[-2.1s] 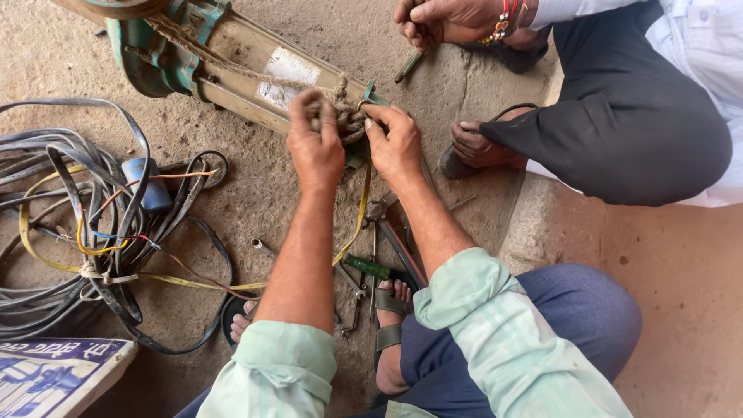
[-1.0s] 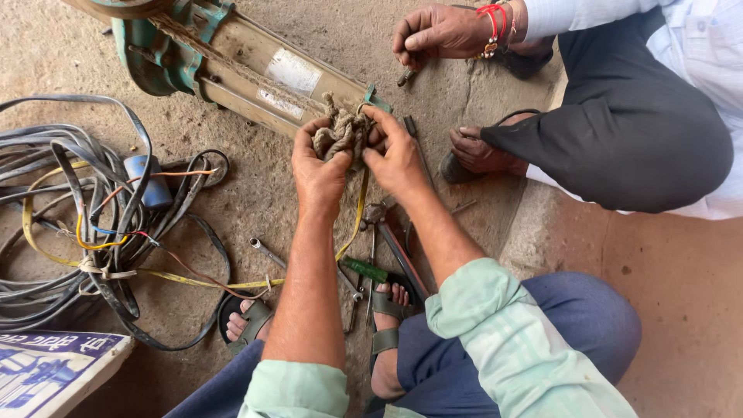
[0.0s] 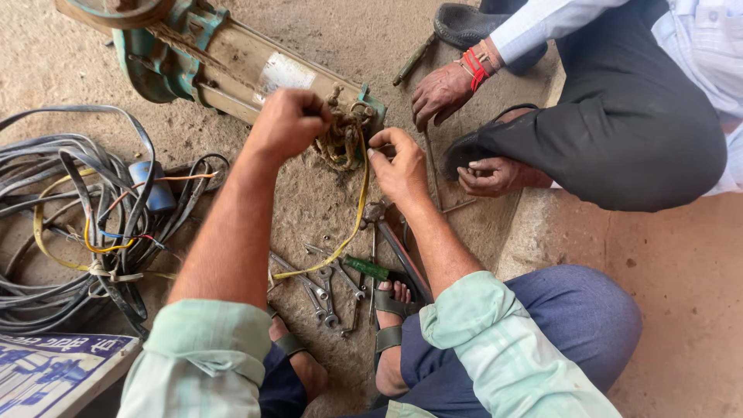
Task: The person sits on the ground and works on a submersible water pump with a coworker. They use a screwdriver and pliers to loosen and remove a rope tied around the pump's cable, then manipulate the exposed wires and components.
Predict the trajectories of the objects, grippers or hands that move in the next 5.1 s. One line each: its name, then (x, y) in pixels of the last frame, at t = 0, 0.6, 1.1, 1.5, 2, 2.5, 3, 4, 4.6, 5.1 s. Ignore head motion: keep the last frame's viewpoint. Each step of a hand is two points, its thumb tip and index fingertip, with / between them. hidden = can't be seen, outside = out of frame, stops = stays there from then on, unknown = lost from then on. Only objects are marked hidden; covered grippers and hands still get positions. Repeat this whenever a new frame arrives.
knotted beige rope: (339, 128) (352, 104) (396, 103) (428, 103) (419, 109) (428, 107) (461, 87) (488, 98) stops
left hand: (320, 121)/(331, 116) (350, 104)/(348, 94) (386, 79)/(370, 58) (411, 77)/(398, 61) (395, 88)/(394, 72) (404, 81)/(400, 66) (471, 102)/(455, 105) (457, 117)/(446, 86) (487, 98)/(487, 90) (482, 101)/(490, 91)
right hand: (372, 150)/(374, 143) (349, 124)/(369, 94) (409, 111)/(416, 106) (444, 132)/(447, 133) (438, 182)/(439, 175) (451, 118)/(457, 113) (499, 79)/(500, 74) (498, 207)/(496, 198) (506, 198)/(504, 195) (464, 249)/(480, 249)

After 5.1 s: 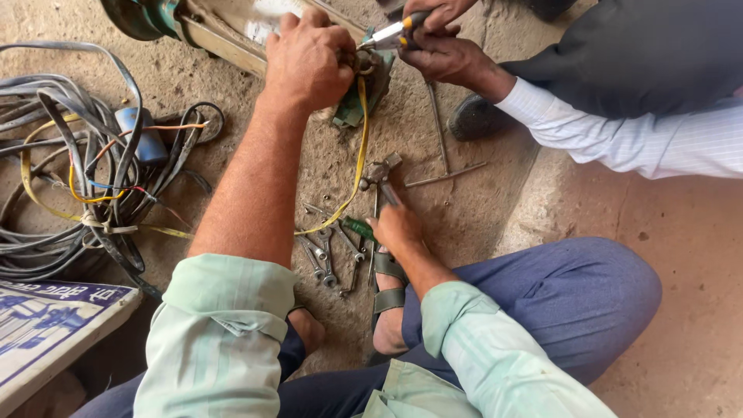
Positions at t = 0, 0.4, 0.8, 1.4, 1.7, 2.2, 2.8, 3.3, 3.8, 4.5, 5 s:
knotted beige rope: (348, 60) (355, 67) (354, 74) (358, 83) (364, 74) (369, 68) (378, 60) (383, 46) (383, 53) (378, 51) (319, 27)
green-handled screwdriver: (347, 223) (352, 218) (391, 153) (366, 154) (393, 161) (416, 132) (404, 124) (391, 119) (404, 108) (421, 97) outside
left hand: (340, 66)/(349, 55) (351, 89)/(351, 61) (360, 109)/(345, 65) (352, 101)/(352, 75) (354, 73)/(353, 62) (357, 70)/(361, 61) (368, 61)/(370, 52) (377, 49)/(376, 36) (376, 64)/(373, 49) (380, 81)/(372, 46) (405, 72)/(384, 39)
right hand: (368, 222)/(385, 222) (360, 233)/(367, 221) (388, 168)/(381, 166) (357, 172)/(356, 170) (392, 189)/(405, 165) (420, 157)/(427, 124) (405, 137)/(416, 117) (381, 144)/(384, 141) (398, 130)/(401, 133) (424, 119)/(430, 112) (443, 32)/(444, 14)

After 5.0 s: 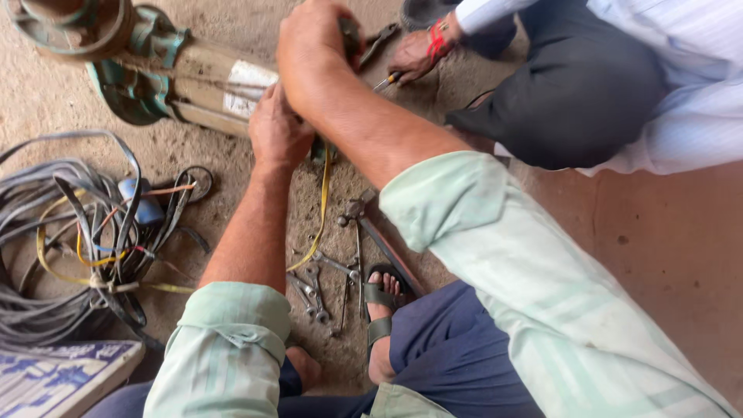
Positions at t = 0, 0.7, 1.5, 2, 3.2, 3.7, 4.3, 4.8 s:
knotted beige rope: (238, 85) (295, 83) (297, 87) (294, 79) (308, 81) (277, 59) (295, 59) (307, 48)
green-handled screwdriver: (349, 42) (339, 127) (330, 103) (323, 85) (365, 155) (354, 133) (364, 127) (357, 133)
left hand: (324, 110)/(299, 86) (305, 104)/(291, 87) (308, 108)/(291, 77) (305, 101)/(286, 79) (285, 73)/(286, 70) (313, 89)/(301, 68) (315, 84)/(304, 70) (316, 70)/(315, 56)
right hand: (336, 74)/(336, 60) (331, 138)/(348, 115) (342, 80)/(340, 73) (344, 85)/(337, 79) (366, 172)/(376, 162) (352, 150)/(366, 138) (362, 145)/(375, 130) (354, 152)/(364, 140)

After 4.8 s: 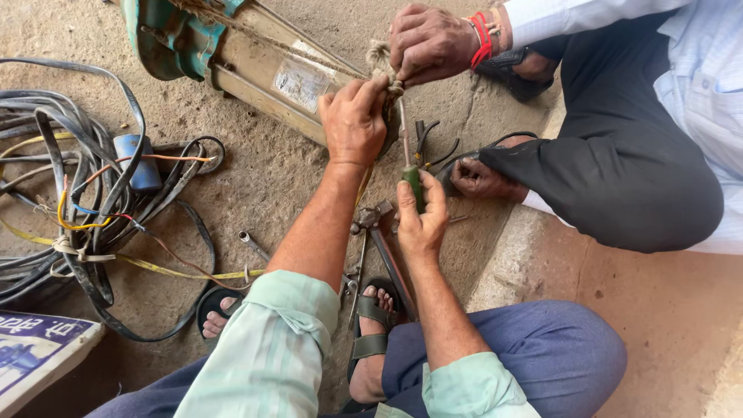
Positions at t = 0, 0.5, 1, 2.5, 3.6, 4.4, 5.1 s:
knotted beige rope: (381, 67) (353, 69) (341, 64) (343, 69) (380, 74) (377, 79) (383, 80)
green-handled screwdriver: (409, 166) (421, 75) (446, 61) (423, 145) (420, 113) (417, 121) (416, 124)
left hand: (383, 91)/(386, 78) (394, 96)/(399, 74) (395, 79)/(394, 74) (389, 76)/(387, 73) (379, 83)/(375, 83) (371, 83)/(366, 89) (368, 96)/(374, 82)
right hand: (402, 186)/(411, 173) (401, 99)/(420, 79) (404, 82)/(417, 75) (428, 156)/(432, 146) (416, 119)/(433, 125) (418, 131)/(439, 131) (415, 133)/(432, 146)

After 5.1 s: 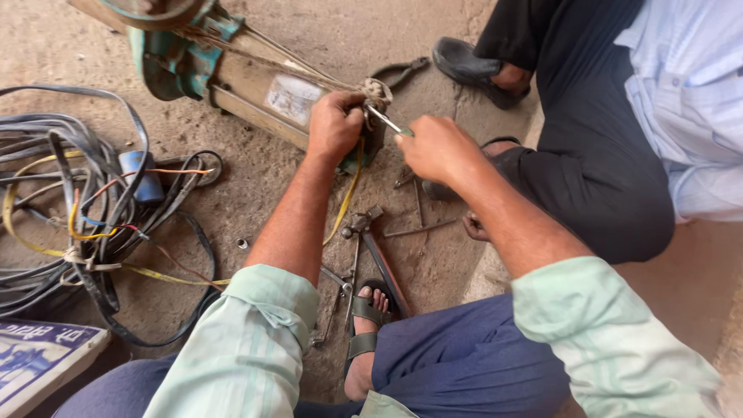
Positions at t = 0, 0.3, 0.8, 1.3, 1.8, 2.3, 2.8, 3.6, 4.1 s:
green-handled screwdriver: (401, 131) (399, 127) (391, 149) (399, 139) (402, 140) (406, 133) (392, 119) (381, 116) (378, 118)
left hand: (357, 108)/(362, 94) (355, 111)/(358, 99) (362, 118)/(362, 102) (363, 118)/(358, 101) (368, 122)/(361, 108) (360, 119)/(360, 108) (351, 106)/(349, 98) (356, 99)/(350, 100) (355, 98)/(349, 98)
right hand: (399, 139)/(416, 151) (409, 143)/(421, 122) (400, 163)/(406, 148) (407, 147)/(400, 129) (409, 159)/(407, 135) (410, 130)/(404, 118) (399, 131)/(393, 110) (404, 130)/(398, 124) (408, 132)/(395, 121)

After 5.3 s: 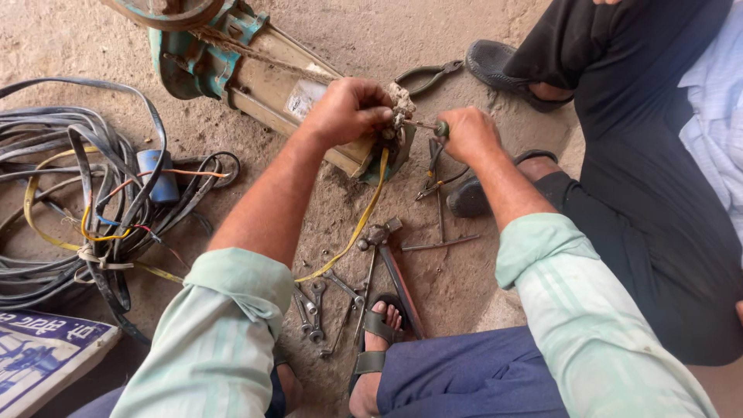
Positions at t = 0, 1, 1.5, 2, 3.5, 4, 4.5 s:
knotted beige rope: (398, 104) (392, 109) (396, 110) (388, 109) (388, 114) (354, 121) (363, 106)
green-handled screwdriver: (434, 127) (467, 128) (465, 144) (456, 140) (394, 196) (384, 200) (376, 210)
left hand: (389, 109)/(390, 108) (388, 117)/(395, 104) (387, 133)/(381, 116) (378, 121)/(379, 116) (392, 130)/(376, 114) (336, 135)/(339, 133) (378, 138)/(359, 126)
right hand: (446, 133)/(443, 129) (407, 144)/(424, 137) (368, 158)/(415, 147) (377, 167)/(407, 143) (392, 230)/(392, 191) (382, 226)/(404, 184) (372, 235)/(380, 196)

